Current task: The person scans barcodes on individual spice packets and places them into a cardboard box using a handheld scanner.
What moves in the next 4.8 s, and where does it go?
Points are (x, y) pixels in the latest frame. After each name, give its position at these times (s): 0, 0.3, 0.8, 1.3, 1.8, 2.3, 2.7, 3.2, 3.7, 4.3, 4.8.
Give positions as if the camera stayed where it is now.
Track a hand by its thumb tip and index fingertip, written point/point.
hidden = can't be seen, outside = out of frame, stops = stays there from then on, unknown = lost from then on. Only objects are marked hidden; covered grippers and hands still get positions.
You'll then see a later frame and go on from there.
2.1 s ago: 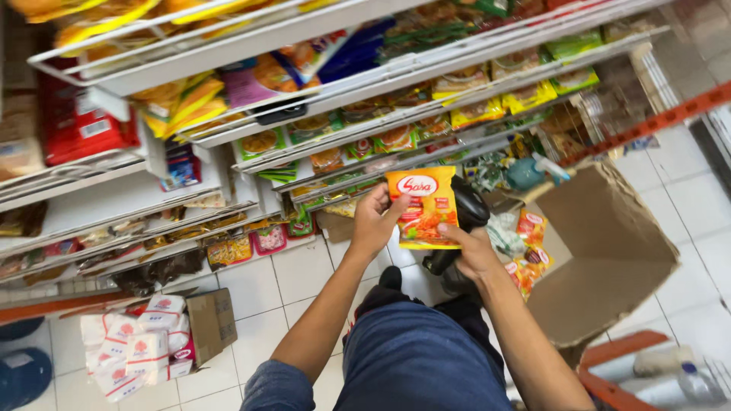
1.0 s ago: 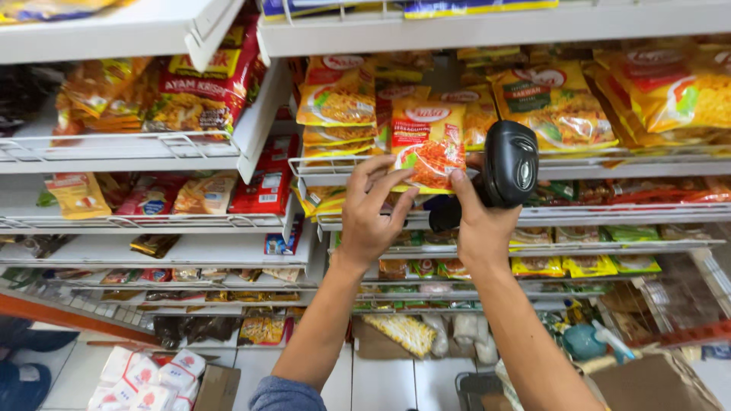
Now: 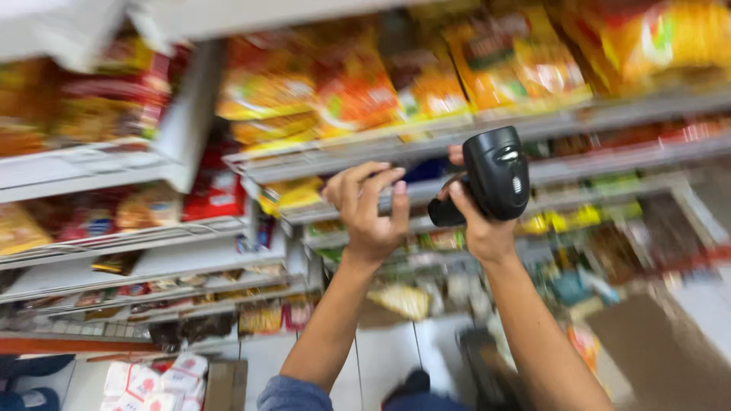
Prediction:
black handheld barcode scanner: (493, 175) (573, 299) outside outside outside outside outside outside outside (564, 392) (554, 367)
orange and yellow Sasa packet: (554, 406) (554, 406) (554, 406) (554, 406) (554, 406) (559, 397) (572, 386) (605, 410) (556, 377) (495, 372) (480, 349)
left hand: (402, 183)/(398, 171) (541, 301)/(549, 283) outside outside outside/(570, 410) (567, 404)/(562, 403) outside/(579, 376) outside (548, 392)/(547, 372) (457, 372)/(465, 346) (487, 356)/(478, 340)
right hand: (453, 189)/(463, 160) (540, 297)/(552, 281) outside outside (557, 406)/outside (571, 393)/(563, 398) outside/(591, 406) outside (575, 409)/(595, 397) (527, 403)/(540, 374) (514, 371)/(526, 356)

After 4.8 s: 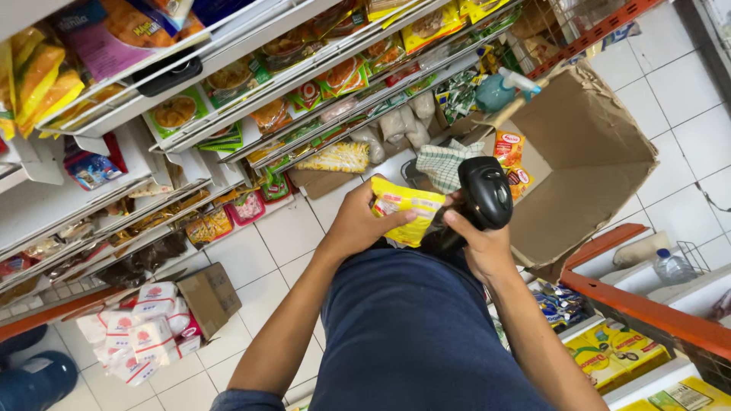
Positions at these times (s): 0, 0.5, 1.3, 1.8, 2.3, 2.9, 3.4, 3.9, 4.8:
black handheld barcode scanner: (484, 194) (429, 221) (478, 195) (424, 202) (454, 206) (464, 218) (491, 203) (470, 206) (411, 134)
orange and yellow Sasa packet: (405, 210) (375, 201) (397, 205) (392, 198) (376, 193) (414, 207) (423, 187) (402, 185) (354, 185)
green and white checked cloth: (445, 164) (445, 164) (462, 166) (428, 153) (420, 167) (439, 177) (453, 175) (462, 172) (462, 172)
left hand: (414, 216)/(402, 200) (388, 206)/(370, 197) (389, 191)/(390, 181) (386, 191)/(399, 191) (351, 178)/(365, 173) (402, 180)/(415, 187) (407, 167)/(419, 170) (403, 193)/(401, 184) (331, 172)/(329, 164)
right hand: (445, 216)/(455, 194) (412, 244)/(419, 243) (454, 203)/(460, 197) (410, 224)/(420, 199) (434, 221)/(445, 195) (444, 234)/(457, 210) (471, 210)/(474, 207) (455, 211)/(450, 210) (376, 170)/(377, 143)

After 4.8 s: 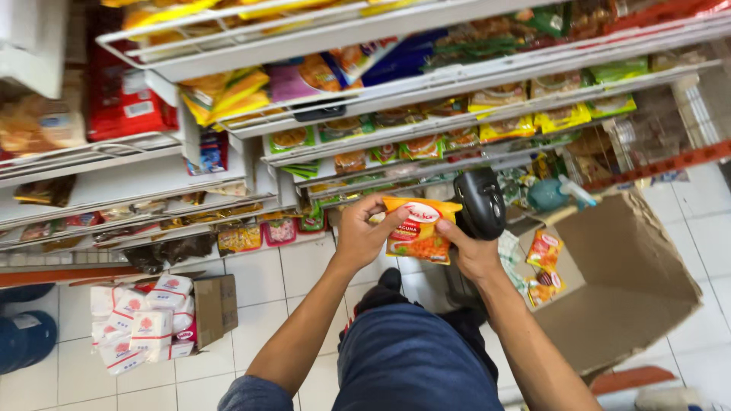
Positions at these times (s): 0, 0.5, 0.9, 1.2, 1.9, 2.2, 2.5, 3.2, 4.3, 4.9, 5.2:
black handheld barcode scanner: (480, 204) (470, 187) (514, 107) (501, 52) (478, 2) (424, 8) (438, 10) (576, 273) (493, 289) (526, 286) (603, 307)
orange and yellow Sasa packet: (420, 229) (395, 164) (393, 65) (360, 8) outside outside outside hidden hidden hidden hidden
orange and yellow Sasa packet: hidden hidden hidden hidden hidden hidden hidden hidden hidden (533, 277) (598, 281)
left hand: (404, 212)/(403, 205) (369, 151)/(339, 140) (361, 113)/(332, 74) (335, 74)/(315, 39) (308, 34)/(315, 9) (302, 17)/(305, 1) (317, 27)/(305, 9) (552, 262)/(561, 255) (536, 297)/(529, 293) (537, 294)/(539, 286) (567, 307)/(567, 260)
right hand: (439, 224)/(446, 202) (426, 202)/(437, 182) (451, 122)/(474, 98) (427, 63)/(456, 44) (403, 33)/outside (372, 50)/(382, 30) (379, 47)/(394, 9) (549, 266)/(561, 259) (492, 297)/(496, 296) (517, 291)/(516, 293) (584, 310)/(586, 297)

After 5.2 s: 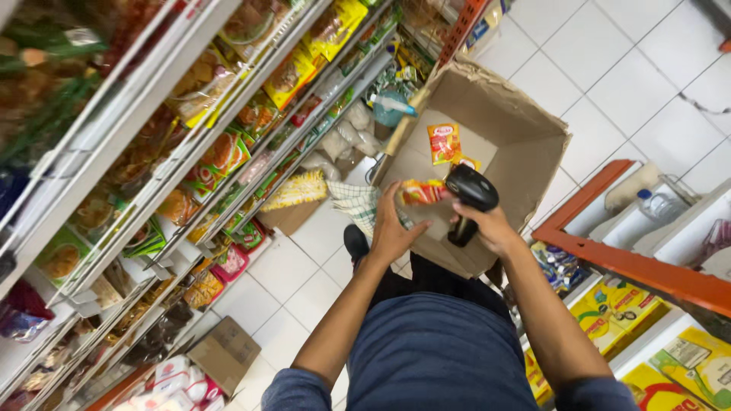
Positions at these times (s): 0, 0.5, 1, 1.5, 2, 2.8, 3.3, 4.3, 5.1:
black handheld barcode scanner: (471, 191) (450, 203) (413, 200) (363, 219) (305, 251) (327, 241) (364, 260) (326, 245) (290, 271)
orange and yellow Sasa packet: (424, 192) (399, 227) (362, 229) (299, 234) (287, 229) (270, 235) (316, 257) (283, 243) (225, 246)
green and white checked cloth: (356, 203) (356, 203) (356, 203) (341, 210) (284, 231) (263, 258) (265, 262) (203, 304) (203, 304)
left hand: (427, 224)/(397, 183) (391, 235)/(374, 202) (353, 244)/(331, 221) (297, 246)/(295, 235) (285, 250)/(298, 244) (242, 245)/(254, 229) (294, 248)/(303, 246) (275, 275)/(275, 256) (213, 258)/(218, 245)
right hand: (455, 207)/(453, 190) (429, 222)/(434, 202) (392, 222)/(400, 211) (354, 237)/(354, 228) (293, 271)/(295, 251) (313, 245)/(309, 243) (341, 272)/(354, 253) (304, 256)/(314, 233) (283, 299)/(290, 282)

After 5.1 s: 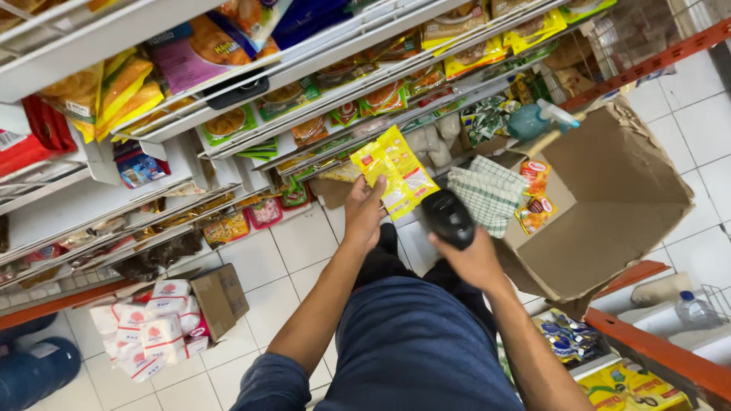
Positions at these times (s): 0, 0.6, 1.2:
black handheld barcode scanner: (448, 219) (441, 223) (477, 132)
orange and yellow Sasa packet: (394, 172) (396, 174) (403, 135)
left hand: (381, 178)/(382, 170) (387, 183)/(386, 172) (372, 174)/(362, 144)
right hand: (432, 241)/(438, 230) (423, 241)/(434, 222) (430, 169)/(430, 117)

